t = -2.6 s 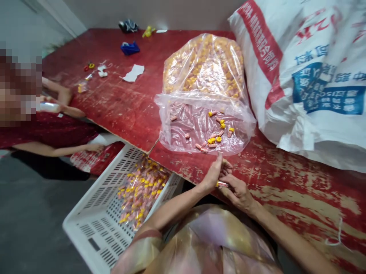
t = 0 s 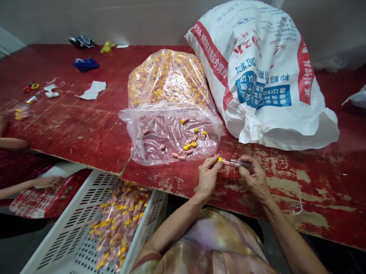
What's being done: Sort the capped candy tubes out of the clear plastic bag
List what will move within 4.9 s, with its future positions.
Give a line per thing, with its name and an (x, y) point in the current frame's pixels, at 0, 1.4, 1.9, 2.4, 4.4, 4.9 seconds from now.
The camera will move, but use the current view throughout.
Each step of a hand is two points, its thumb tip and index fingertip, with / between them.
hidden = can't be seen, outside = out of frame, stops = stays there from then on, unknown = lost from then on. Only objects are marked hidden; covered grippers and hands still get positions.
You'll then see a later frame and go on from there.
pink candy with yellow cap: (184, 121) (184, 121) (189, 131) (195, 145) hidden hidden
left hand: (222, 162)/(220, 155) (130, 174)/(131, 169) (187, 121)/(188, 122) (200, 145)/(195, 141) (150, 155)/(153, 154) (192, 117)/(194, 117)

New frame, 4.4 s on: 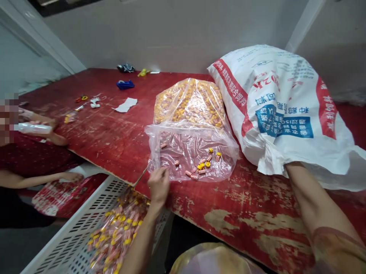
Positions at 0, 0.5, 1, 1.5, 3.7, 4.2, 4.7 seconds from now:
pink candy with yellow cap: hidden hidden (213, 172) (249, 198) hidden hidden hidden
pink candy with yellow cap: hidden hidden hidden hidden (198, 149) (228, 186) (225, 189)
clear plastic tube: hidden hidden hidden hidden hidden (246, 194) (254, 193)
left hand: (166, 171)/(169, 170) (208, 137)/(210, 137) (214, 173)/(210, 168) (248, 198)/(248, 192) (206, 152)/(201, 147) (228, 186)/(225, 179) (226, 191)/(222, 185)

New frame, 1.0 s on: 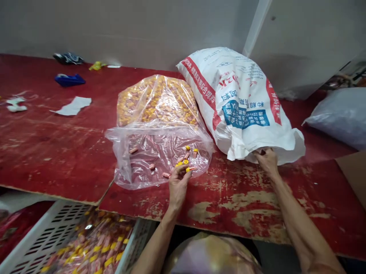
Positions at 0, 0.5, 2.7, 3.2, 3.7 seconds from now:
pink candy with yellow cap: (190, 169) (225, 186) hidden hidden hidden
pink candy with yellow cap: hidden hidden (174, 149) (206, 179) (204, 183)
left hand: (192, 171)/(188, 166) (224, 187)/(224, 181) (182, 150)/(177, 147) (206, 180)/(203, 174) (205, 184)/(201, 180)

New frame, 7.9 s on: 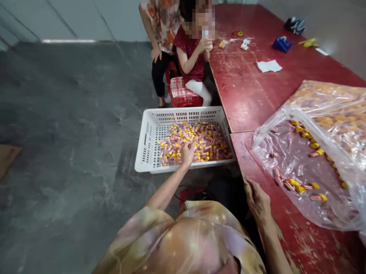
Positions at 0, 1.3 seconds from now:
left hand: (196, 144)/(196, 145) (192, 150)/(202, 155)
right hand: (248, 186)/(246, 181) (269, 176)/(271, 175)

